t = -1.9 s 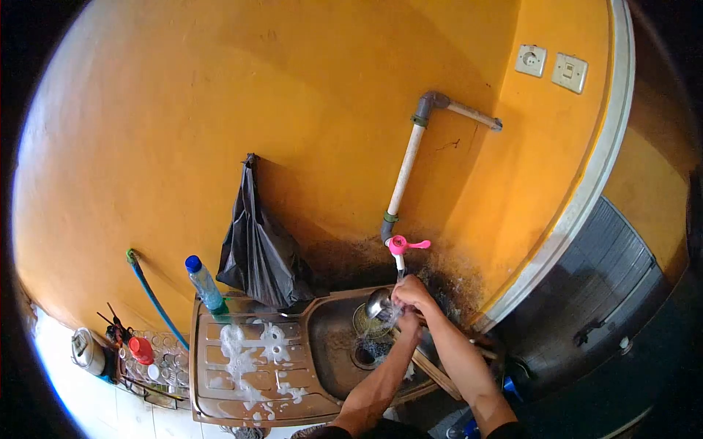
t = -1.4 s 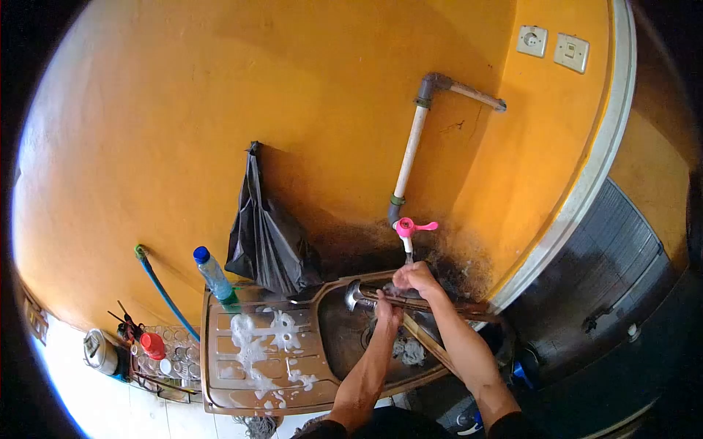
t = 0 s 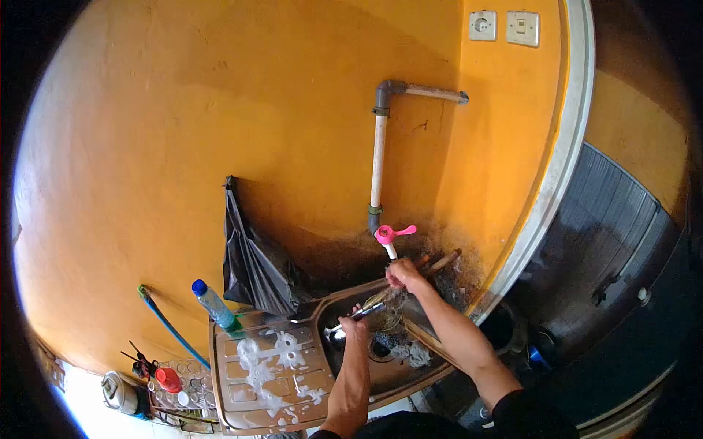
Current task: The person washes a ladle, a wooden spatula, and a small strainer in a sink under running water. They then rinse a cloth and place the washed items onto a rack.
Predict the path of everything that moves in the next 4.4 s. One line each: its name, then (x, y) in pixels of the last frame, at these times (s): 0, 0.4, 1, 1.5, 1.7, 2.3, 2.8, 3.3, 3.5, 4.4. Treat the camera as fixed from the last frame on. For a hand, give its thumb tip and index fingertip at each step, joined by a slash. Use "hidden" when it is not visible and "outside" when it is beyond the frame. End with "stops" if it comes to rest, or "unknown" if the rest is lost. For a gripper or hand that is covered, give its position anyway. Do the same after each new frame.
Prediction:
bunch of metal ladles with wooden handles: (387, 296) (388, 298) (389, 297) (391, 302) (399, 291) (431, 280) (430, 308) (422, 312) (421, 307) (416, 318)
left hand: (336, 317)/(348, 312) (338, 319)/(350, 312) (338, 322)/(350, 315) (348, 320)/(357, 313) (362, 313)/(373, 305) (394, 298)/(417, 288) (406, 296)/(418, 296) (432, 291)/(439, 289) (426, 290)/(433, 292) (407, 303)/(409, 305)
right hand: (390, 271)/(388, 275) (401, 296)/(409, 288) (402, 293)/(408, 291) (397, 294)/(395, 292) (405, 279)/(405, 281) (433, 274)/(435, 271) (442, 310)/(440, 289) (386, 277)/(387, 281) (394, 276)/(397, 280) (419, 285)/(410, 266)

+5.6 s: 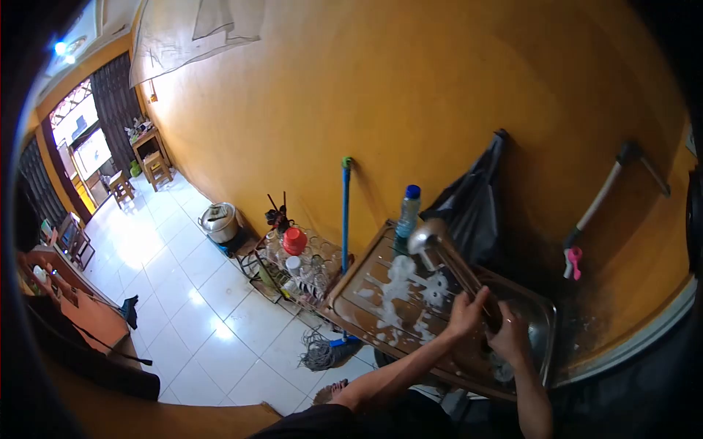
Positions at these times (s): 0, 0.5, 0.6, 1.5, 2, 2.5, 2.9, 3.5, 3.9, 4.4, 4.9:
bunch of metal ladles with wooden handles: (468, 283) (300, 228) (302, 241) (319, 261) (319, 261) (318, 258) (316, 275) stops
wire strainer with wooden handle: (522, 365) (522, 365) (522, 365) (522, 365) (522, 365) (522, 365) (522, 358) (532, 343) (547, 344) (548, 316) (522, 293)
left hand: (484, 289)/(487, 295) (308, 208)/(308, 218) (309, 224)/(306, 232) (324, 259)/(319, 263) (316, 263)/(316, 253) (321, 259)/(316, 251) (380, 273)/(383, 268) (576, 280)/(584, 270) (593, 273)/(588, 266) (547, 306)/(558, 284) (515, 304)/(515, 296)
right hand: (488, 327)/(498, 304) (390, 281)/(397, 253) (407, 296)/(414, 270) (432, 362)/(445, 353) (429, 361)/(441, 351) (474, 356)/(483, 350) (525, 382)/(533, 381) (552, 373)/(559, 366) (570, 373)/(576, 365) (570, 331)/(570, 325) (542, 297)/(546, 294)

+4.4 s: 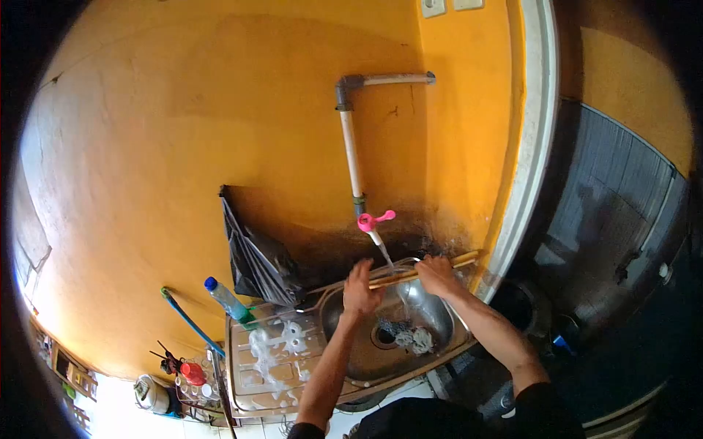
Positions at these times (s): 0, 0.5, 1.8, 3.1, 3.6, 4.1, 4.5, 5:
wire strainer with wooden handle: (409, 275) (372, 277) (398, 273) (455, 259) (462, 262) (461, 282) (462, 295) (451, 298)
left hand: (378, 283)/(370, 260) (361, 297)/(358, 290) (381, 285)/(380, 279) (386, 282)/(401, 279) (386, 281)/(396, 283) (387, 288)/(385, 283) (386, 278)/(400, 280) (378, 287)/(386, 294)
right hand: (428, 277)/(425, 272) (374, 275)/(377, 270) (397, 280)/(401, 276) (443, 274)/(441, 255) (446, 276)/(449, 260) (455, 292)/(461, 277) (461, 304)/(471, 291) (444, 307)/(454, 296)

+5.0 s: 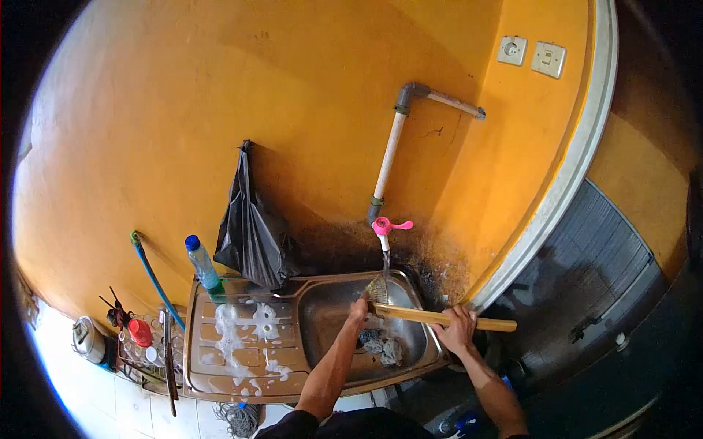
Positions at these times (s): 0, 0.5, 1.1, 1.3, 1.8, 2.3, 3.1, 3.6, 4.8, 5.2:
left hand: (365, 291)/(369, 299) (371, 284)/(383, 291) (369, 296)/(369, 298) (374, 295)/(373, 294) (369, 298)/(362, 290) (382, 289)/(386, 288) (384, 299)/(381, 300) (385, 297)/(383, 294) stops
right hand: (434, 324)/(446, 316) (447, 328)/(460, 321) (434, 321)/(446, 320) (439, 327)/(451, 319) (429, 316)/(442, 310) (424, 331)/(438, 326) (431, 328)/(443, 319) (435, 325)/(447, 316) (437, 316)/(447, 309) (436, 317)/(447, 309)

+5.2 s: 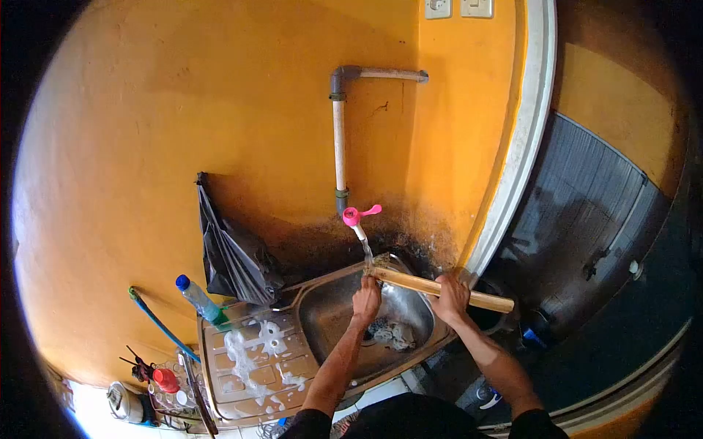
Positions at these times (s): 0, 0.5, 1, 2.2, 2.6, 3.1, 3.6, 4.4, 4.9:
left hand: (376, 285)/(373, 282) (372, 288)/(368, 286) (371, 292)/(371, 293) (357, 278)/(363, 274) (353, 277)/(360, 274) (358, 271)/(365, 276) (352, 296)/(358, 299) (374, 289)/(374, 287) (371, 267)/(370, 263)
right hand: (431, 293)/(440, 283) (433, 293)/(442, 282) (439, 291)/(448, 278) (448, 296)/(449, 290) (442, 296)/(448, 287) (443, 304)/(450, 297) (442, 302)/(447, 314) (454, 298)/(459, 308) (451, 300)/(456, 305)

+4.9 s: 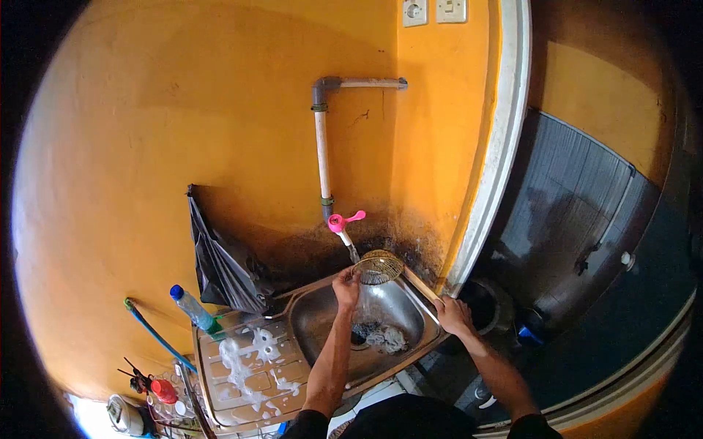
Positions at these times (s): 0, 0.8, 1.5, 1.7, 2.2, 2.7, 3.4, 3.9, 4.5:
wire strainer with wooden handle: (418, 284) (415, 287) (396, 287) (390, 297) (386, 312) (381, 314) (390, 312) (381, 314) (374, 302)
left hand: (358, 272)/(357, 268) (353, 271)/(350, 269) (374, 295)/(381, 293) (379, 287)/(390, 284) (383, 306)/(382, 306) (388, 307)/(383, 310) (387, 301)/(384, 305) (383, 305)/(370, 310) (385, 318)/(384, 315)
right hand: (438, 300)/(444, 305) (434, 304)/(440, 306) (414, 298)/(422, 299) (403, 303)/(411, 312) (353, 263)/(354, 266) (347, 272)/(346, 275) (360, 233)/(356, 211) (379, 291)/(368, 266) (411, 319)/(420, 316)

